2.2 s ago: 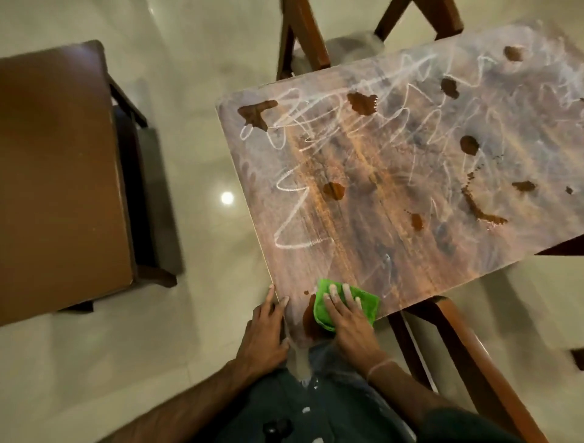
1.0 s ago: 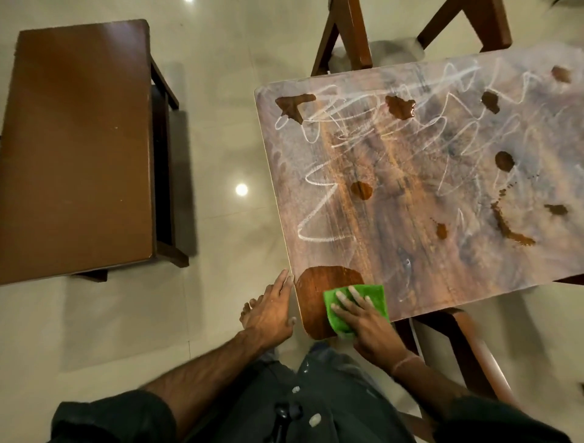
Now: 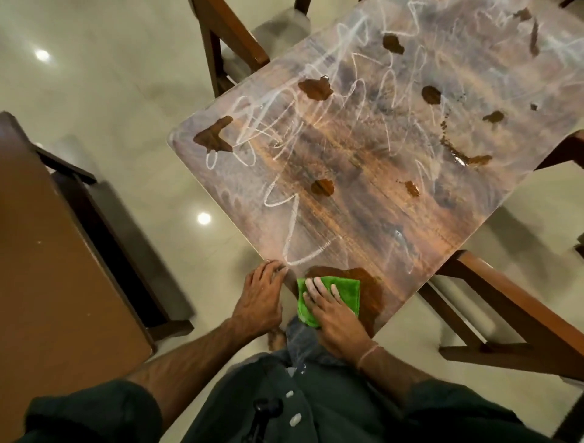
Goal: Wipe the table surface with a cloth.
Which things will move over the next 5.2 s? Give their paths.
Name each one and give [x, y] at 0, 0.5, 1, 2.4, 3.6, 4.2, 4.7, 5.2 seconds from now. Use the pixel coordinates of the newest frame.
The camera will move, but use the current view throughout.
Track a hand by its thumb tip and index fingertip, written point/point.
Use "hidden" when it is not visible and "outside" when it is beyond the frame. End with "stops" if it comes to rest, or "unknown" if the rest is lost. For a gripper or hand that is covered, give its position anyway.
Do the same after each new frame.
green cleaning cloth: [328, 300] [345, 304] [336, 290] [284, 263] [274, 250] [273, 233] [260, 231] [268, 231]
left hand: [278, 301]/[285, 267] [280, 279]/[292, 251] [270, 264]/[294, 229] [252, 240]/[276, 205] [242, 228]/[269, 197] [240, 223]/[268, 195] [238, 220]/[267, 195] [233, 213]/[261, 183]
right hand: [319, 326]/[306, 297] [335, 334]/[326, 297] [318, 296]/[326, 267] [258, 281]/[268, 249] [265, 264]/[264, 230] [256, 235]/[267, 209] [246, 237]/[248, 215] [257, 240]/[258, 217]

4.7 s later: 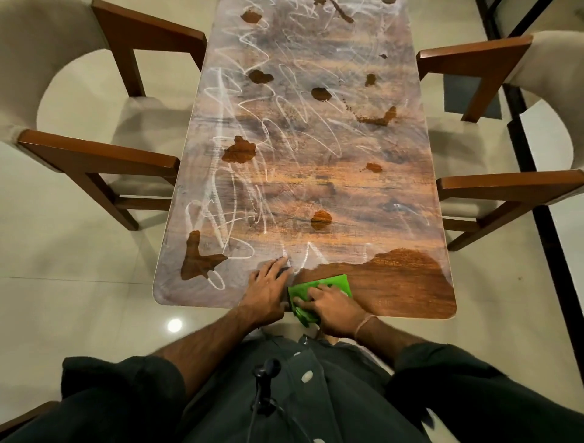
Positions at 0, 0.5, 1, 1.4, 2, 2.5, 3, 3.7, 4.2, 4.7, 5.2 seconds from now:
green cleaning cloth: [319, 297] [324, 290] [321, 282] [315, 285] [292, 288] [289, 293] [298, 288] [284, 286] [285, 281] [267, 281] [255, 286]
left hand: [291, 304]/[291, 264] [281, 304]/[277, 259] [272, 304]/[268, 258] [267, 305]/[266, 258] [257, 304]/[256, 258] [256, 306]/[256, 258] [249, 297]/[251, 257] [181, 295]/[174, 240] [185, 296]/[172, 240] [183, 297]/[173, 241] [182, 304]/[174, 242]
right hand: [316, 311]/[296, 293] [324, 305]/[304, 287] [314, 296]/[302, 274] [306, 301]/[296, 279] [287, 307]/[270, 289] [284, 316]/[268, 300] [290, 302]/[277, 285] [283, 310]/[269, 298] [277, 296]/[273, 277] [253, 291]/[251, 267] [249, 306]/[240, 297]

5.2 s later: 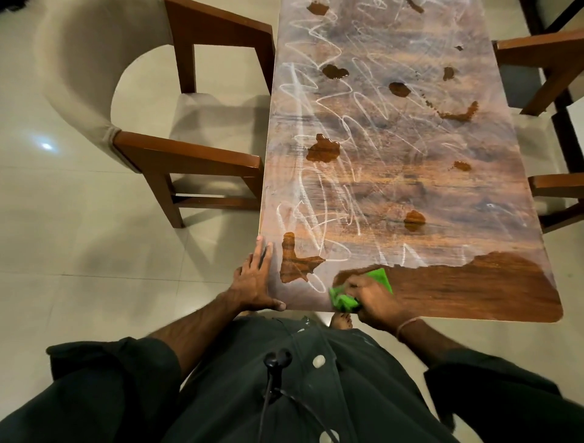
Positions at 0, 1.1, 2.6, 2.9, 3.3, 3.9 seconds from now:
green cleaning cloth: [361, 290] [346, 284] [324, 278] [322, 277] [311, 279] [286, 288]
left hand: [288, 307]/[270, 244] [288, 306]/[271, 243] [289, 307]/[254, 248] [283, 308]/[255, 256] [272, 304]/[254, 265] [265, 308]/[255, 274]
right hand: [358, 310]/[345, 300] [333, 297]/[319, 271] [315, 294]/[299, 270] [314, 283]/[300, 264] [301, 288]/[293, 269] [285, 305]/[276, 303]

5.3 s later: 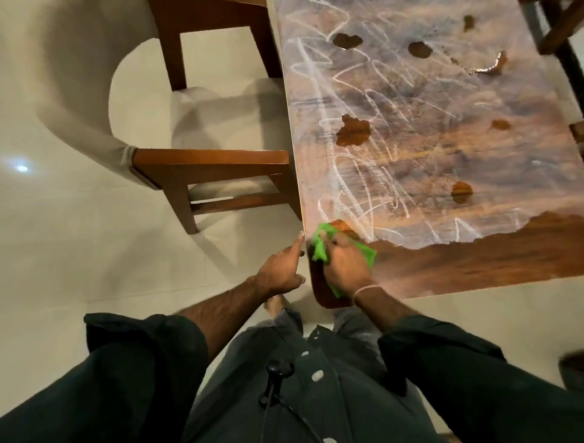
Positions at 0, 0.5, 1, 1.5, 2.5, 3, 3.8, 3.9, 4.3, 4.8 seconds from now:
green cleaning cloth: [339, 256] [327, 260] [339, 226] [323, 220] [332, 202] [323, 189] [315, 177] [312, 179] [316, 170] [327, 155]
left hand: [307, 280]/[303, 231] [301, 257]/[299, 211] [296, 236]/[300, 193] [293, 207]/[301, 187] [276, 187]/[299, 165] [266, 179]/[290, 145] [272, 179]/[298, 144] [272, 178]/[298, 144] [272, 174]/[293, 136] [285, 159]/[292, 128]
right hand: [327, 263]/[321, 234] [316, 265]/[305, 244] [339, 227]/[344, 203] [312, 220]/[320, 201] [327, 205]/[340, 182] [307, 201]/[319, 172] [297, 185]/[305, 156] [296, 190]/[300, 159] [306, 174]/[310, 145] [320, 153]/[335, 134]

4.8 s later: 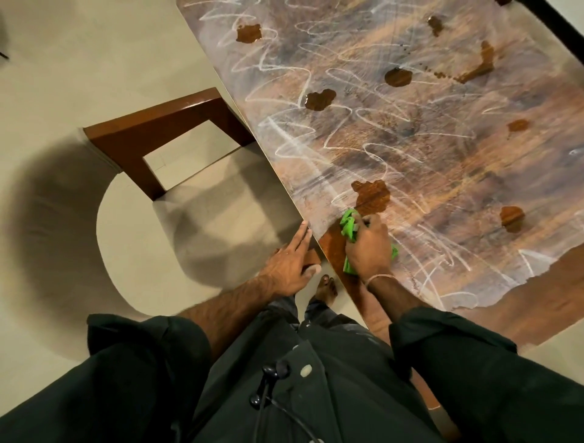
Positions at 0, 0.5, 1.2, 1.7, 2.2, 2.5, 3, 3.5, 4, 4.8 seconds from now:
green cleaning cloth: [360, 240] [336, 239] [338, 220] [321, 223] [329, 196] [310, 203] [323, 180] [306, 179] [292, 179] [323, 222]
left hand: [320, 266]/[310, 226] [311, 251]/[305, 214] [300, 247]/[296, 201] [295, 240]/[291, 195] [290, 230]/[283, 183] [286, 225]/[279, 178] [282, 216]/[274, 171] [277, 206]/[267, 160] [274, 201]/[265, 155] [286, 226]/[273, 188]
right hand: [351, 241]/[357, 214] [328, 251]/[318, 221] [328, 221]/[333, 198] [316, 231]/[303, 206] [325, 194]/[329, 175] [309, 208]/[299, 184] [323, 177]/[328, 163] [298, 180]/[294, 158] [291, 183]/[280, 163] [319, 226]/[306, 210]

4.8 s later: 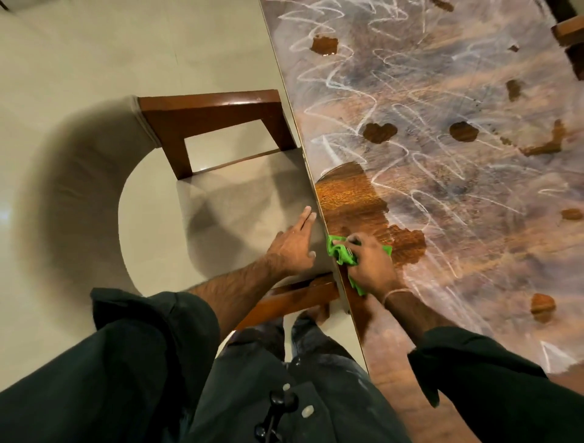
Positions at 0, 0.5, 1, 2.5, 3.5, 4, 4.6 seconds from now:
green cleaning cloth: [353, 258] [285, 279] [129, 294] [129, 170] [253, 108] [314, 148] [309, 164]
left hand: [315, 253]/[312, 210] [257, 285]/[252, 244] [92, 322]/[92, 277] [149, 154]/[180, 153] [252, 55]/[281, 62] [291, 73]/[317, 84] [307, 82]/[338, 91]
right hand: [349, 262]/[339, 242] [283, 277]/[280, 268] [124, 292]/[132, 283] [140, 168]/[131, 163] [251, 104]/[258, 115] [299, 141]/[323, 152] [294, 158]/[323, 159]

